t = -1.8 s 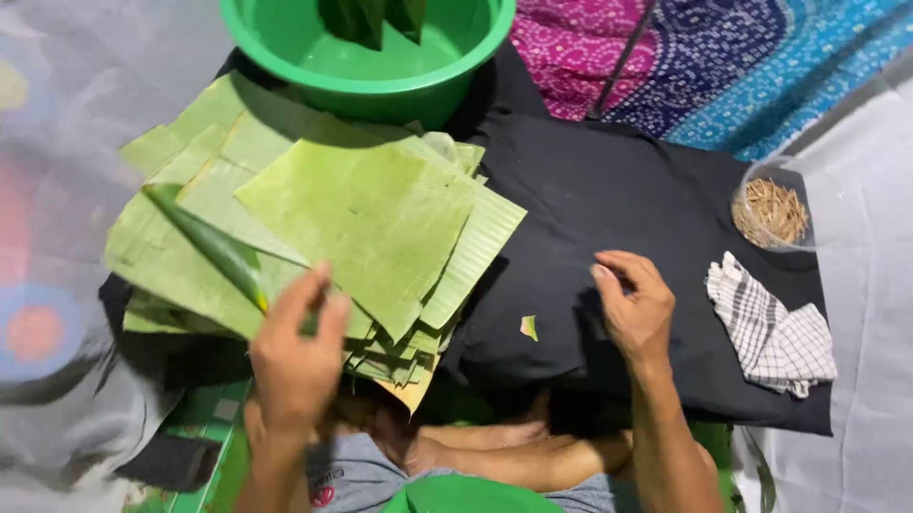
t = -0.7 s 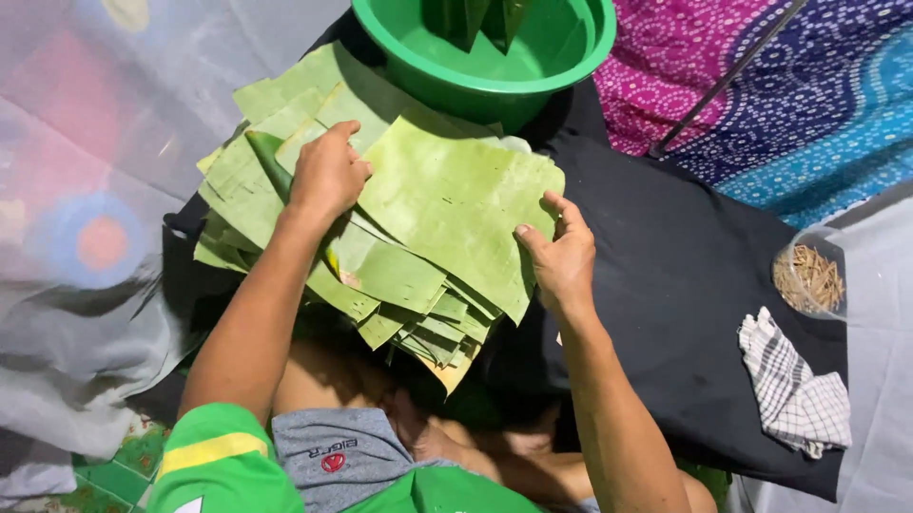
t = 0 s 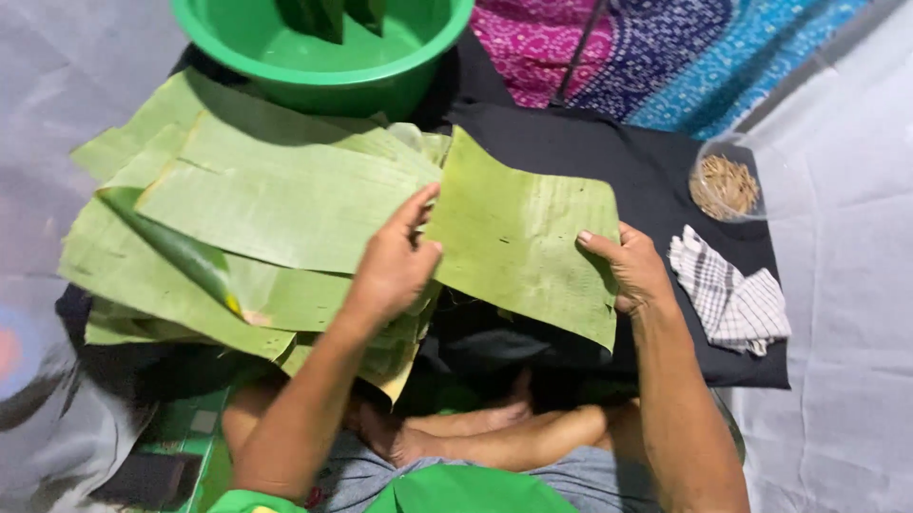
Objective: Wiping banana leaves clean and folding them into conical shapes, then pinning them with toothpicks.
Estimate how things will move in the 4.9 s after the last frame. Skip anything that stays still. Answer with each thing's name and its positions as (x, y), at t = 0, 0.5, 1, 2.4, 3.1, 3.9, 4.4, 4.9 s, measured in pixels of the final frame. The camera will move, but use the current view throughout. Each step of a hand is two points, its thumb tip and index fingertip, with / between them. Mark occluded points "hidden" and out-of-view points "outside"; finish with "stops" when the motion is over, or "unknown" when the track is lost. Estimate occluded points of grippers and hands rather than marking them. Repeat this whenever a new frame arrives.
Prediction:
yellow-green banana leaf piece: (522, 239) (579, 264) (586, 264) (587, 266) (589, 267) (585, 267) (585, 280) (631, 225)
left hand: (434, 252)/(434, 183) (513, 256)/(524, 220) (565, 237)/(569, 222) (572, 225)/(566, 204) (565, 225)/(591, 196) (538, 237)/(579, 226) (530, 240)/(546, 241) (594, 230)/(598, 204)
right hand: (585, 240)/(591, 224) (634, 260)/(641, 234) (645, 270)/(646, 236) (628, 289)/(648, 250) (657, 285)/(632, 263) (612, 299)/(605, 287) (624, 315)/(606, 304) (652, 332)/(694, 303)

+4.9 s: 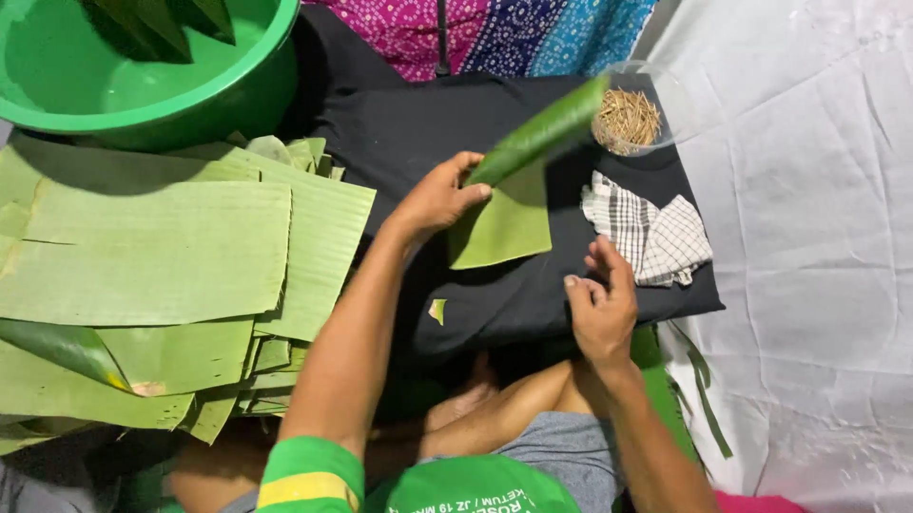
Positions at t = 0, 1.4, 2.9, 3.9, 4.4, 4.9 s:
yellow-green banana leaf piece: (516, 178) (521, 190) (464, 220) (472, 226) (476, 225) (478, 221)
left hand: (489, 192)/(489, 163) (483, 254)/(490, 224) (477, 216)/(473, 226) (462, 203)/(466, 221) (479, 232)/(469, 215) (484, 224)/(466, 214)
right hand: (568, 280)/(600, 240) (496, 221)/(539, 187) (499, 250)/(482, 213) (502, 249)/(485, 224) (501, 244)/(484, 221) (491, 247)/(474, 224)

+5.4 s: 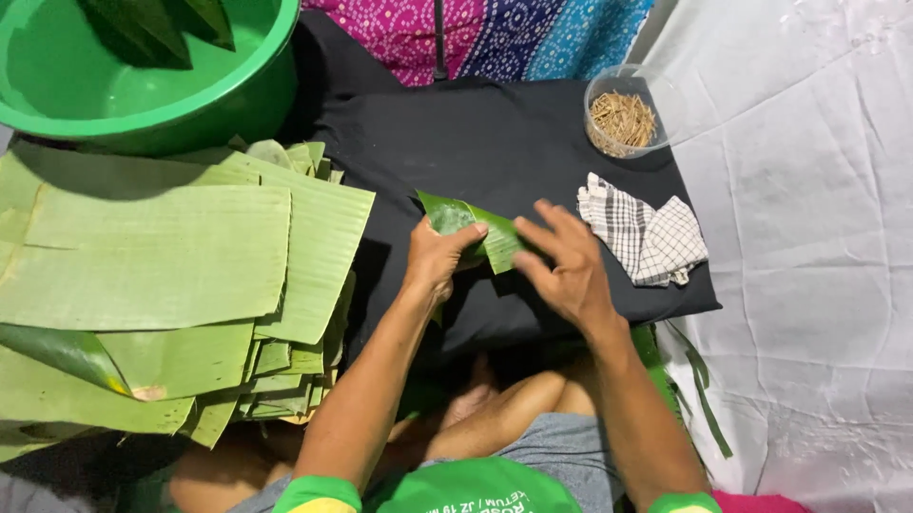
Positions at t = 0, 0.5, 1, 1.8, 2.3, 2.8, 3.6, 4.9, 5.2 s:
yellow-green banana leaf piece: (488, 232) (488, 233) (474, 218) (474, 218) (535, 192) (558, 172) (545, 182) (502, 207) (503, 211)
left hand: (485, 226)/(463, 216) (479, 223)/(475, 221) (500, 249)/(476, 222) (504, 237)/(480, 221) (560, 203)/(535, 194) (588, 185)/(563, 175) (569, 197)/(548, 186) (530, 220)/(508, 216) (534, 227)/(514, 228)
right hand: (513, 256)/(520, 223) (532, 241)/(508, 231) (516, 251)/(512, 221) (525, 253)/(525, 212) (643, 158)/(647, 145) (627, 137)/(639, 134) (638, 139)/(636, 130) (553, 225)/(553, 219) (550, 231)/(548, 226)

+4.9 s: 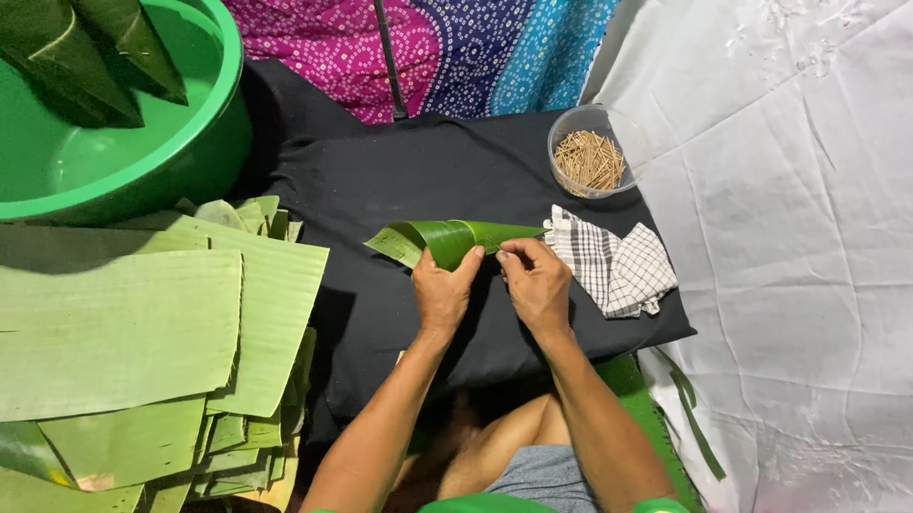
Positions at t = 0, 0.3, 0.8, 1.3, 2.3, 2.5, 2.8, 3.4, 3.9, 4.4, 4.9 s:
wooden toothpick: (494, 254) (491, 256) (492, 258) (485, 257) (476, 263) (479, 264) (479, 270) (481, 270) (478, 272) (472, 274) (469, 266)
left hand: (482, 252)/(461, 248) (486, 259)/(466, 260) (473, 256)/(454, 253) (471, 263)/(453, 253) (460, 271)/(451, 251) (464, 273)/(453, 251) (467, 284)/(456, 259) (465, 284)/(455, 258) (467, 284)/(456, 259) (465, 282)/(454, 257) (446, 259)/(429, 221)
right hand: (505, 255)/(504, 248) (501, 262)/(499, 257) (504, 263)/(491, 244) (493, 253)/(493, 250) (482, 261)/(481, 264) (487, 268)/(484, 267) (485, 272)/(483, 272) (483, 275)/(485, 270) (483, 273)/(485, 269) (476, 282)/(480, 272) (480, 292)/(482, 246)

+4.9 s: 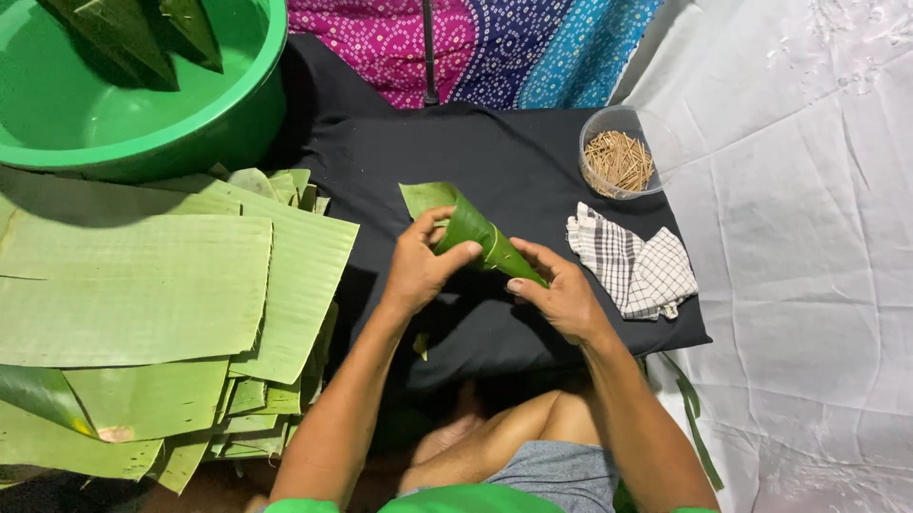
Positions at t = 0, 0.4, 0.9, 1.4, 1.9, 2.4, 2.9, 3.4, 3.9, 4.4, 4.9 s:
yellow-green banana leaf piece: (475, 232) (468, 222) (508, 242) (512, 259) (515, 251) (493, 304) (513, 280) (519, 277) (484, 270) (481, 267) (415, 256)
left hand: (478, 250)/(464, 211) (463, 237)/(386, 191) (511, 301)/(484, 241) (492, 302)/(477, 244) (489, 302)/(479, 247) (478, 299)/(483, 282) (491, 295)/(480, 240) (475, 294)/(472, 239) (464, 305)/(461, 262) (455, 295)/(455, 254) (400, 295)/(395, 244)
right hand: (508, 286)/(513, 241) (517, 280)/(520, 244) (503, 295)/(505, 272) (498, 311)/(512, 282) (508, 292)/(524, 261) (502, 330)/(509, 311) (489, 325)/(518, 280) (521, 282)/(521, 269) (515, 291)/(516, 263) (503, 287)/(513, 256) (458, 267)/(458, 235)

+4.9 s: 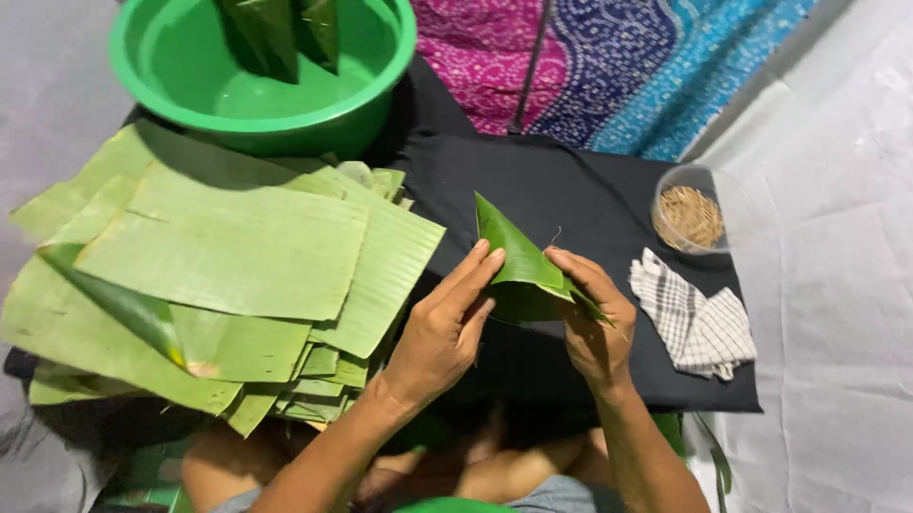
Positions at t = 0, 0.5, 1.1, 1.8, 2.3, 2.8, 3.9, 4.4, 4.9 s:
yellow-green banana leaf piece: (522, 266) (447, 210) (384, 43) (354, 28) (350, 11) (353, 10) (335, 33) stops
pale green banana leaf sheet with a slit: (228, 239) (228, 239) (228, 239) (228, 239) (228, 239) (228, 239) (228, 239) (228, 239) (244, 257)
left hand: (492, 301)/(500, 253) (401, 244)/(396, 188) (319, 92)/outside (292, 125)/(291, 89) (310, 91)/(310, 84) (307, 96)/(305, 89) (239, 199)/(240, 174) (197, 229)/(177, 200) (196, 232)/(183, 199)
right hand: (547, 286)/(552, 256) (472, 222)/(470, 182) (401, 29)/(386, 30) outside/(379, 10) outside outside (378, 206)/(370, 193) (380, 231)/(382, 211) (374, 240)/(391, 209)

